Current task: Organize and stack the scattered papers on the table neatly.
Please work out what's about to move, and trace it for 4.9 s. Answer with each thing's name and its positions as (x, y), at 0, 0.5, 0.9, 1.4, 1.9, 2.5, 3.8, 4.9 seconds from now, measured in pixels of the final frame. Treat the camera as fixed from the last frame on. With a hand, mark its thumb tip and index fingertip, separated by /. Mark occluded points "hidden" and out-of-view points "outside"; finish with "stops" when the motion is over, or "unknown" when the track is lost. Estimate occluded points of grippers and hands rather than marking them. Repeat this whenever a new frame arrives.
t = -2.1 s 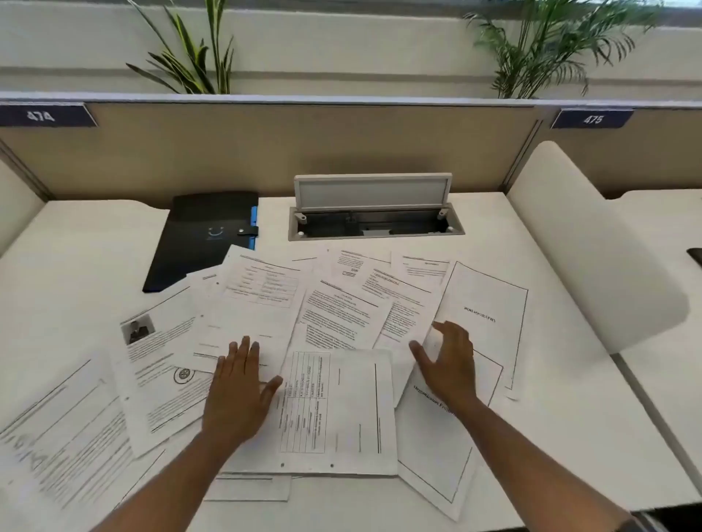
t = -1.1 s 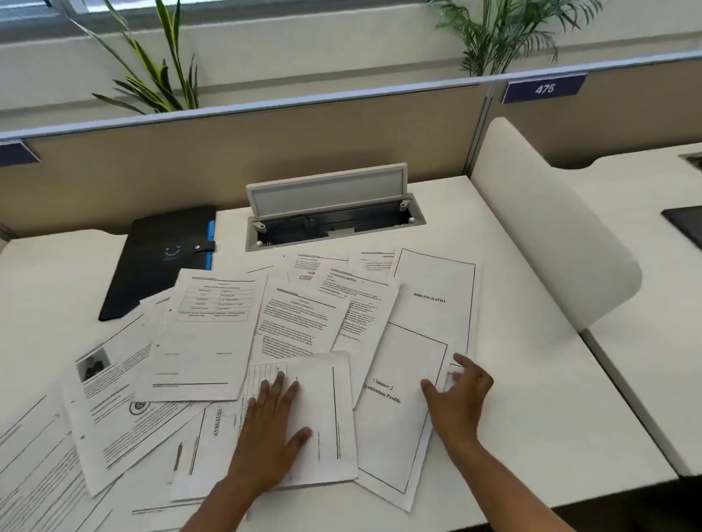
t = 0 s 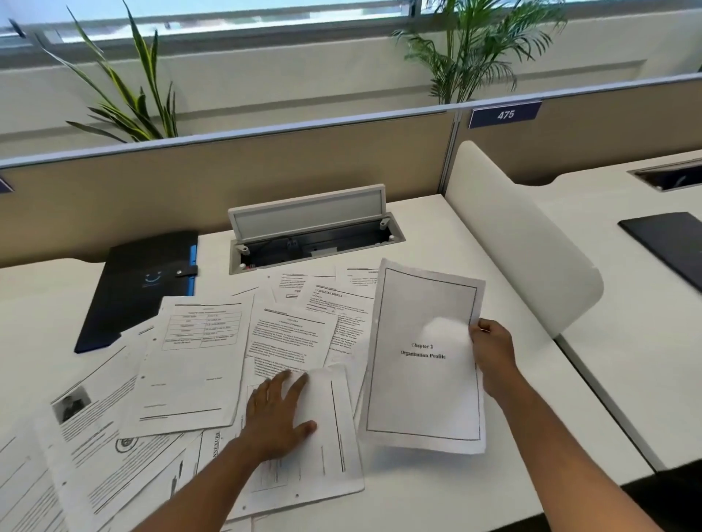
papers with Chapter 2 title page: (423, 356) (338, 377) (298, 371) (320, 355) (375, 327) (373, 355) (333, 392) (312, 343)
annexure sheet with table: (287, 441) (287, 441) (287, 441) (294, 449) (312, 410) (278, 421) (264, 401) hidden
printed text sheets: (302, 335) (302, 335) (318, 301) (345, 272) (445, 268) (426, 285) (329, 301) hidden
left hand: (315, 420)/(301, 371) (253, 386)/(238, 354) (250, 382)/(250, 351) (245, 383)/(232, 361) (257, 398)/(229, 378) (251, 421)/(245, 410) (262, 389)/(265, 372) (279, 346)/(263, 325)
right hand: (470, 327)/(464, 326) (364, 340)/(387, 338) (315, 360)/(331, 347) (344, 359)/(354, 345) (380, 354)/(390, 347) (389, 359)/(395, 364) (357, 391)/(355, 367) (338, 353)/(342, 328)

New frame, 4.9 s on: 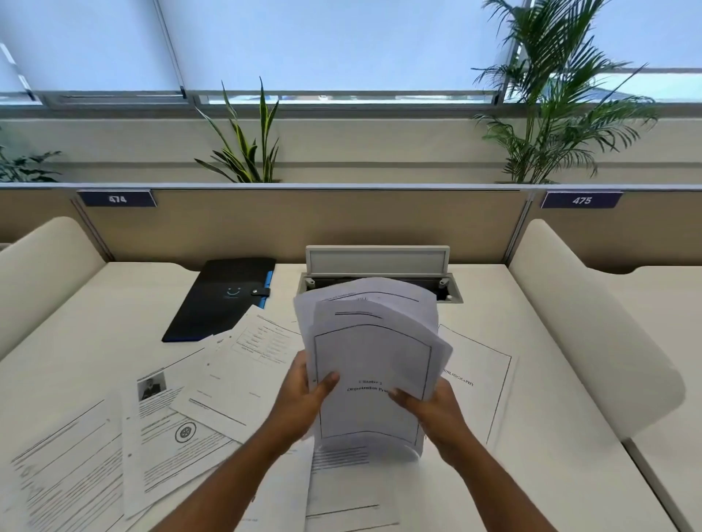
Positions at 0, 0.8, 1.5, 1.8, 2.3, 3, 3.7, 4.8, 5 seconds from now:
papers with Chapter 2 title page: (370, 373) (353, 370) (364, 379) (399, 333) (349, 355) (340, 380) (334, 389) (258, 401) (252, 399)
papers with Bibliography title page: (474, 382) (474, 382) (474, 382) (474, 382) (474, 382) (474, 382) (474, 382) (391, 377) (396, 376)
left hand: (339, 369)/(327, 348) (339, 357)/(322, 338) (337, 387)/(328, 373) (323, 381)/(299, 375) (282, 357)/(278, 348) (286, 395)/(276, 384) (298, 361)/(293, 336) (205, 411)/(213, 413) (199, 407)/(208, 406)
right hand: (389, 390)/(395, 368) (370, 369)/(381, 359) (377, 394)/(387, 388) (393, 366)/(401, 355) (427, 351)/(432, 339) (398, 395)/(396, 390) (395, 366)/(392, 367) (361, 409)/(383, 387) (402, 407)/(442, 403)

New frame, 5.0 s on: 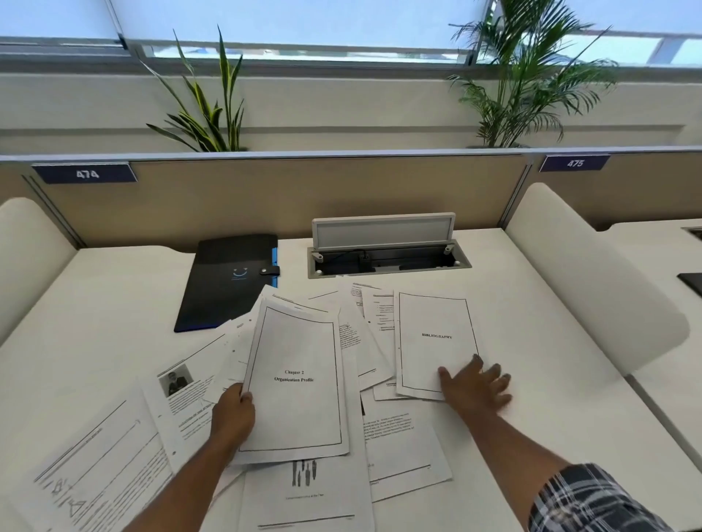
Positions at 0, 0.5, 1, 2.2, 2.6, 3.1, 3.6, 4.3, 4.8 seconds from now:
papers with Chapter 2 title page: (294, 381) (294, 385) (288, 384) (306, 368) (320, 356) (346, 385) (351, 383) (375, 369) (368, 366)
papers with Bibliography title page: (437, 342) (400, 341) (370, 331) (481, 325) (462, 328) (453, 367) (464, 361) (491, 329) (443, 357)
left hand: (243, 395)/(249, 393) (247, 392)/(250, 396) (241, 391)/(248, 394) (255, 389)/(253, 378) (275, 383)/(275, 372) (300, 407)/(293, 396) (305, 406)/(300, 396) (335, 382)/(330, 372) (367, 371)/(345, 365)
right hand: (441, 371)/(476, 362) (406, 367)/(449, 340) (387, 352)/(404, 351) (468, 355)/(474, 355) (459, 362)/(461, 356) (457, 383)/(457, 376) (478, 373)/(487, 364) (513, 356)/(509, 358) (456, 368)/(469, 359)

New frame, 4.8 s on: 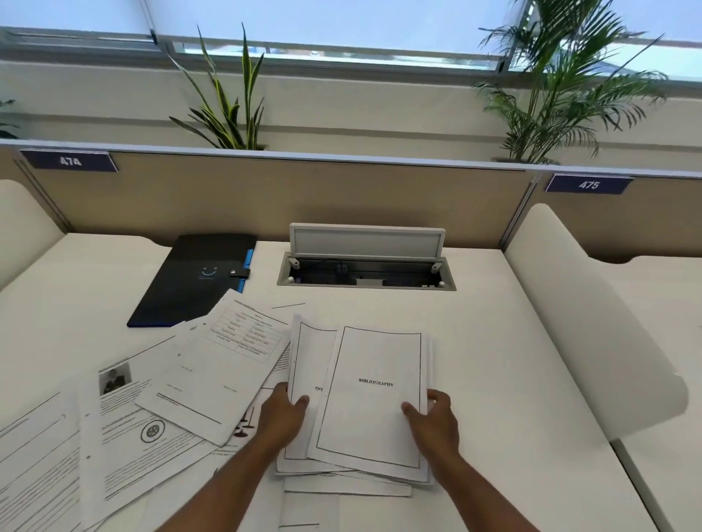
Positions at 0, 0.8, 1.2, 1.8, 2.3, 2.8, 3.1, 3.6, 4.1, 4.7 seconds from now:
papers with Chapter 2 title page: (309, 389) (312, 358) hidden hidden hidden hidden hidden hidden hidden hidden
papers with Bibliography title page: (374, 395) (382, 368) (355, 365) (313, 368) (280, 365) (264, 353) (262, 358) (274, 359) (295, 330) (284, 351)
left hand: (304, 395)/(287, 384) (323, 397)/(318, 371) (323, 379)/(302, 347) (282, 349)/(262, 318) (241, 340)/(233, 319) (232, 344)/(225, 329) (228, 341)/(216, 324) (249, 350)/(240, 333) (227, 358)/(219, 346) (210, 364)/(199, 347)
right hand: (405, 405)/(425, 396) (392, 403)/(397, 382) (375, 383)/(384, 351) (342, 355)/(358, 327) (329, 344)/(345, 327) (280, 350)/(300, 337) (283, 352)/(303, 339) (294, 348)/(303, 341) (335, 343)/(337, 331) (331, 370)/(348, 354)

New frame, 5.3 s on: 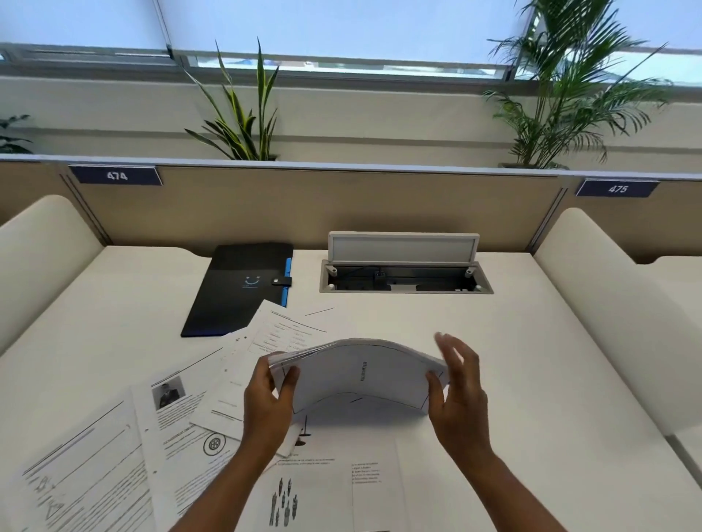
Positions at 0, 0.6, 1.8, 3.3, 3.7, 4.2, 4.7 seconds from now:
papers with Bibliography title page: (360, 373) (360, 371) (367, 347) (363, 412) (333, 407) (314, 391) (301, 393)
left hand: (298, 369)/(286, 351) (301, 374)/(292, 355) (311, 383)/(306, 373) (250, 425)/(221, 402) (227, 412)/(195, 384) (238, 396)/(235, 383) (246, 399)/(232, 388)
right hand: (431, 375)/(442, 334) (435, 373)/(426, 336) (406, 373)/(405, 367) (385, 429)/(388, 418) (352, 421)/(356, 411) (333, 401)/(339, 395) (317, 399)/(330, 385)

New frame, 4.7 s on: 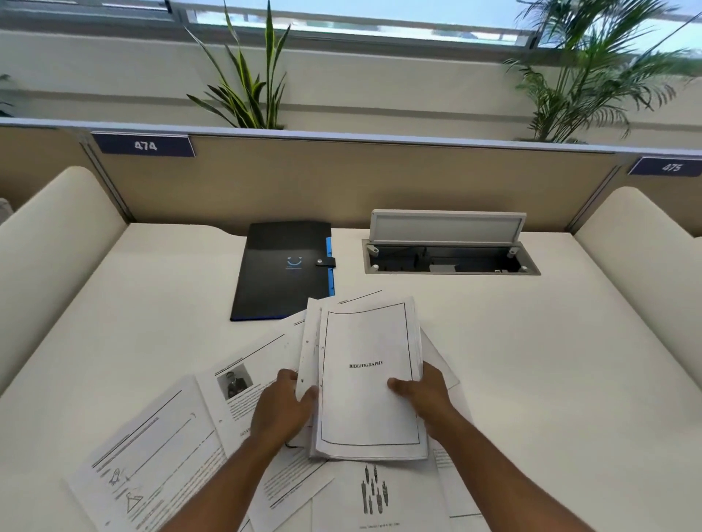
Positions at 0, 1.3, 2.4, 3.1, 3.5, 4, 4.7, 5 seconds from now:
papers with Bibliography title page: (369, 378) (402, 365) (420, 377) (451, 356) (459, 338) (436, 331) (509, 318) (554, 289)
form sheet with small table: (310, 356) (330, 319) hidden hidden hidden hidden hidden hidden
sheet with portrait photo and round logo: (269, 428) (313, 410) (333, 396) (342, 366) (335, 374) (306, 386) (377, 442) (389, 441)
left hand: (315, 386)/(295, 374) (291, 390)/(240, 360) (317, 375)/(322, 366) (306, 347)/(296, 341) (300, 349)/(297, 344) (261, 356)/(259, 347) (344, 401)/(345, 393) (351, 400)/(352, 393)
right hand: (389, 384)/(397, 369) (426, 360)/(435, 348) (444, 380)/(441, 374) (471, 381)/(465, 373) (473, 364)/(465, 355) (463, 351)/(460, 339) (519, 353)/(523, 340) (560, 333)/(558, 322)

